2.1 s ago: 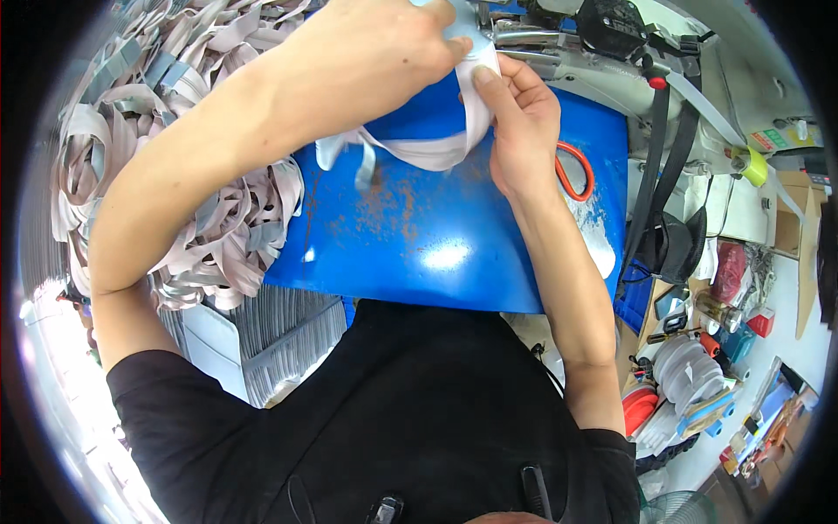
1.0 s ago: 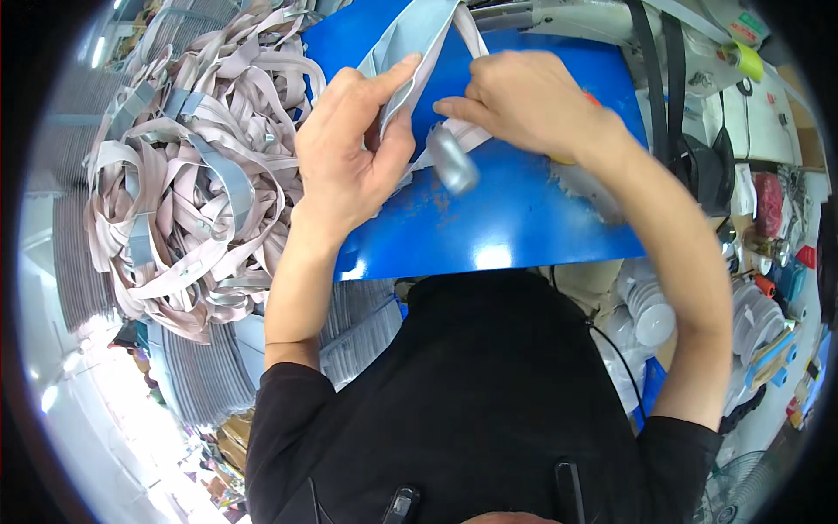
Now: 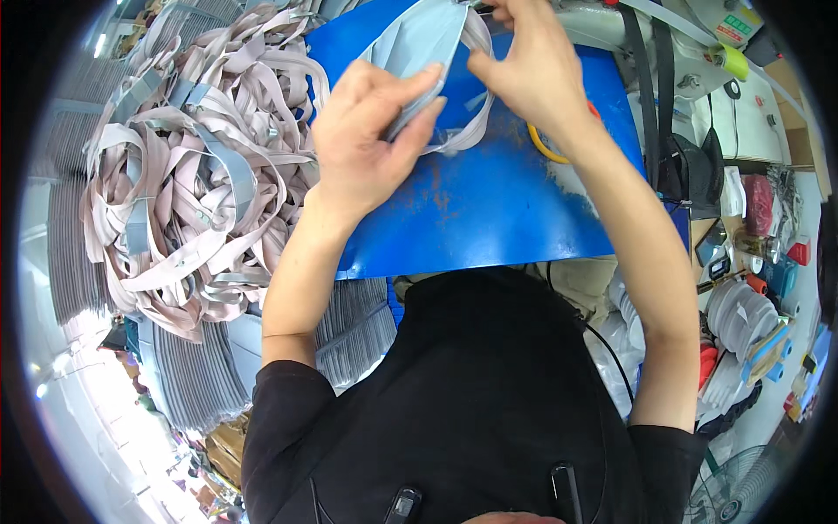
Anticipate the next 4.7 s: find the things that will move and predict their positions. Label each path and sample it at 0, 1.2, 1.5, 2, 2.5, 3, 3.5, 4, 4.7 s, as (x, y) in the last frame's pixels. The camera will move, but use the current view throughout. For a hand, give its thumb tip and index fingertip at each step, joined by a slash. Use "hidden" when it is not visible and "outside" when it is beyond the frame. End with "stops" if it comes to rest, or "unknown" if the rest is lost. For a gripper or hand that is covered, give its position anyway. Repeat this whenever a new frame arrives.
pink and blue pouch piece with mesh pocket: (412, 59) (413, 22) (397, 36) (372, 89) (387, 96) (441, 113) (448, 114) (436, 96) (410, 98)
left hand: (427, 104)/(439, 73) (431, 40)/outside (404, 58)/(451, 18) (408, 33)/(448, 16) (435, 33)/(448, 10) (468, 41)/(463, 23) (454, 76)/(483, 40) (365, 88)/(343, 56) (329, 105)/(315, 73)
right hand: (483, 43)/(485, 16) (463, 32)/(461, 28) (450, 35)/(458, 25) (466, 40)/(467, 37) (466, 29)/(469, 30) (484, 36)/(472, 34) (494, 66)/(474, 55) (480, 27)/(458, 32) (610, 9)/(580, 16)

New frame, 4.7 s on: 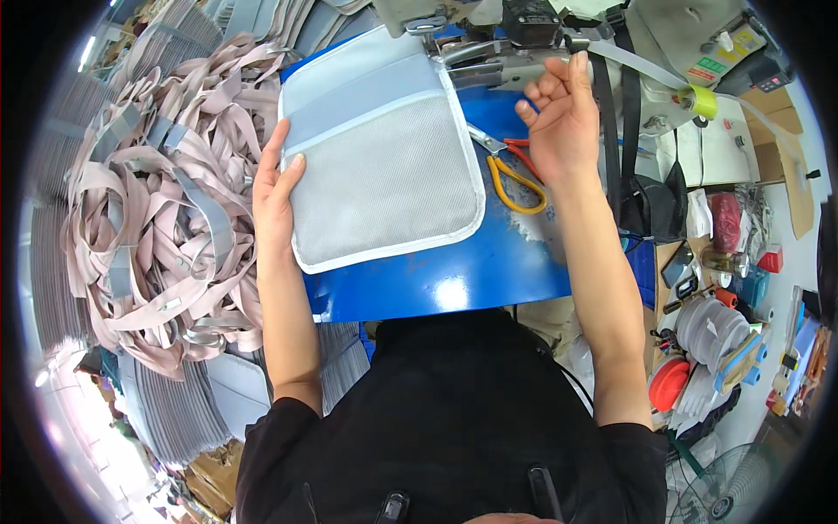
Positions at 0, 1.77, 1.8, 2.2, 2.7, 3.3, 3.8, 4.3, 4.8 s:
pink and blue pouch piece with mesh pocket: (380, 151) (348, 141) (349, 139) (355, 138) (348, 146) (406, 256) (407, 257) (391, 265) (391, 265)
scissors with red and yellow handles: (505, 160) (505, 160) (505, 160) (514, 168) (470, 140) (522, 171) (531, 163) stops
left hand: (303, 158)/(289, 121) (317, 164)/(302, 152) (317, 169)/(301, 157) (319, 167)/(308, 155) (305, 165)/(295, 150) (355, 236)/(346, 214) (322, 206)/(318, 203) (305, 373)/(303, 365) (259, 385)/(241, 369)

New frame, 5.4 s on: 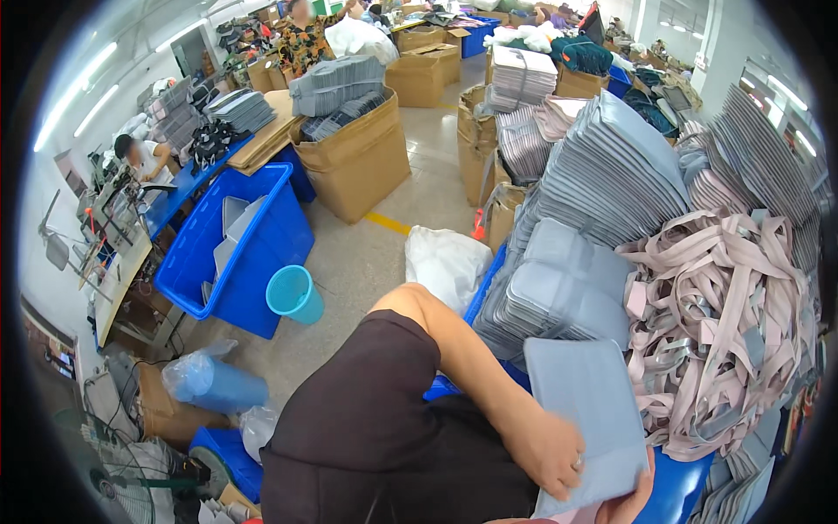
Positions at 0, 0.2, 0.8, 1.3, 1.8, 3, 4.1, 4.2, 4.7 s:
plain blue-gray fabric panel: (585, 419) (588, 427) (582, 441) (595, 454) (581, 456) (574, 457) (570, 482) (564, 488) (562, 485)
left hand: (542, 487)/(565, 491) (545, 494)/(577, 496) (638, 371)/(633, 374) (668, 416)/(661, 410) (651, 410)/(647, 400) (618, 404)/(605, 404) (628, 468)/(620, 464) (625, 470)/(619, 465) (620, 473)/(614, 466)
right hand: (646, 466)/(643, 450) (653, 465)/(647, 453) (658, 483)/(662, 473) (661, 468)/(650, 490) (643, 486)/(635, 502) (606, 488)/(593, 503) (602, 518)/(605, 516) (625, 517)/(641, 509) unknown

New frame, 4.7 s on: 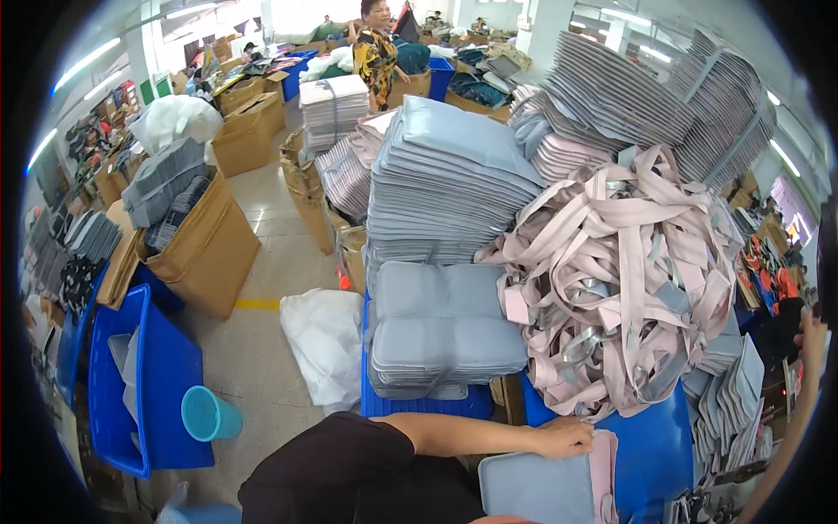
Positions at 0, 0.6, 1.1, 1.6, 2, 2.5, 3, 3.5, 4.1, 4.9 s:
pink and blue pouch piece with mesh pocket: (602, 474) (602, 474) (602, 474) (602, 474) (602, 474) (616, 465) (657, 506) (657, 520) outside (644, 512)
plain blue-gray fabric panel: (540, 490) (537, 489) (537, 499) (559, 503) (565, 511) (568, 492) outside outside outside (608, 513)
left hand: (590, 453)/(580, 449) (585, 453)/(576, 451) (584, 453)/(578, 450) (593, 473)/(592, 473) (608, 457)/(596, 463) (616, 437)/(610, 433) (664, 483)/(665, 479) (662, 487)/(664, 487) (641, 491)/(646, 491) (647, 478)/(650, 477)
right hand: (805, 310)/(819, 302) (674, 480)/(707, 445) (656, 506)/(698, 479) (616, 512)/(624, 501) outside (608, 489)/(606, 490) outside outside outside outside

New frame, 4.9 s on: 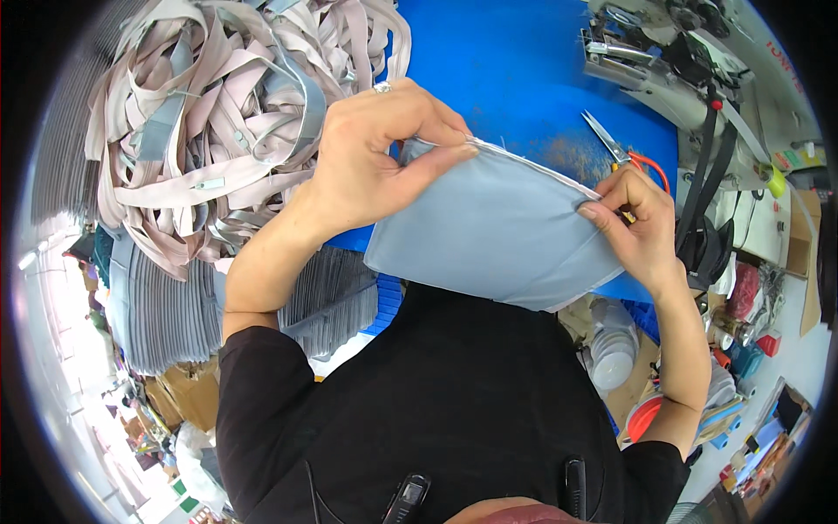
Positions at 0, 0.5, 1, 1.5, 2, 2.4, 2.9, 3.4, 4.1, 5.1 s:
pink and blue pouch piece with mesh pocket: (537, 166) (572, 133) hidden hidden hidden (505, 156) hidden hidden (493, 77) (475, 61)
plain blue-gray fabric panel: (495, 229) (516, 198) (510, 135) (517, 113) (504, 103) (510, 72) (526, 47) (536, 49) (499, 1) (501, 11)
left hand: (454, 147)/(448, 147) (519, 63)/(497, 53) (553, 26)/(549, 20) (573, 11)/(592, 5) (578, 9)/(582, 0) outside (564, 117)/(577, 94) (585, 109)/(599, 106) (570, 91)/(571, 56) (523, 109)/(537, 105)
right hand: (581, 211)/(609, 210) (592, 196)/(592, 187) (593, 127)/(587, 134) (597, 97)/(587, 105) (602, 90)/(592, 87) (602, 73)/(589, 70) (597, 77)/(589, 75) (595, 106)/(586, 103) (589, 68)/(581, 66) (586, 64)/(576, 69)

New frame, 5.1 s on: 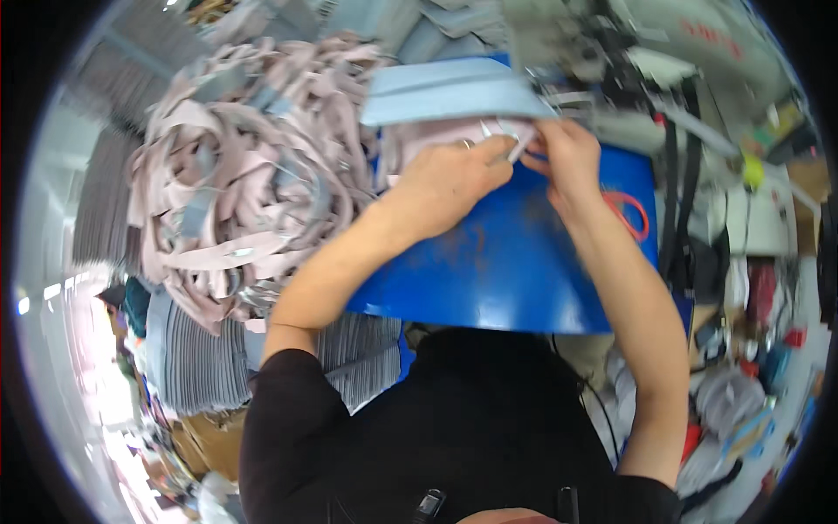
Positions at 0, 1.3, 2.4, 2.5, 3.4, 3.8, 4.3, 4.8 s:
pink and blue pouch piece with mesh pocket: (439, 141) (471, 165) (516, 216) (517, 214) hidden hidden hidden hidden
plain blue-gray fabric panel: (452, 92) (503, 93) (450, 147) (449, 145) (462, 115) stops
left hand: (482, 178)/(493, 171) (450, 100)/(494, 92) (534, 144)/(541, 121) (534, 141)/(540, 116) (529, 159)/(547, 134) (561, 127)/(554, 116) (512, 216)/(515, 198) (488, 225)/(487, 206)
right hand: (537, 120)/(531, 126) (531, 135)/(529, 121) (536, 130)/(533, 117) (535, 132)/(532, 118) (542, 144)/(533, 130) (567, 99)/(559, 92) (565, 86)/(563, 80) (563, 82)/(564, 75)

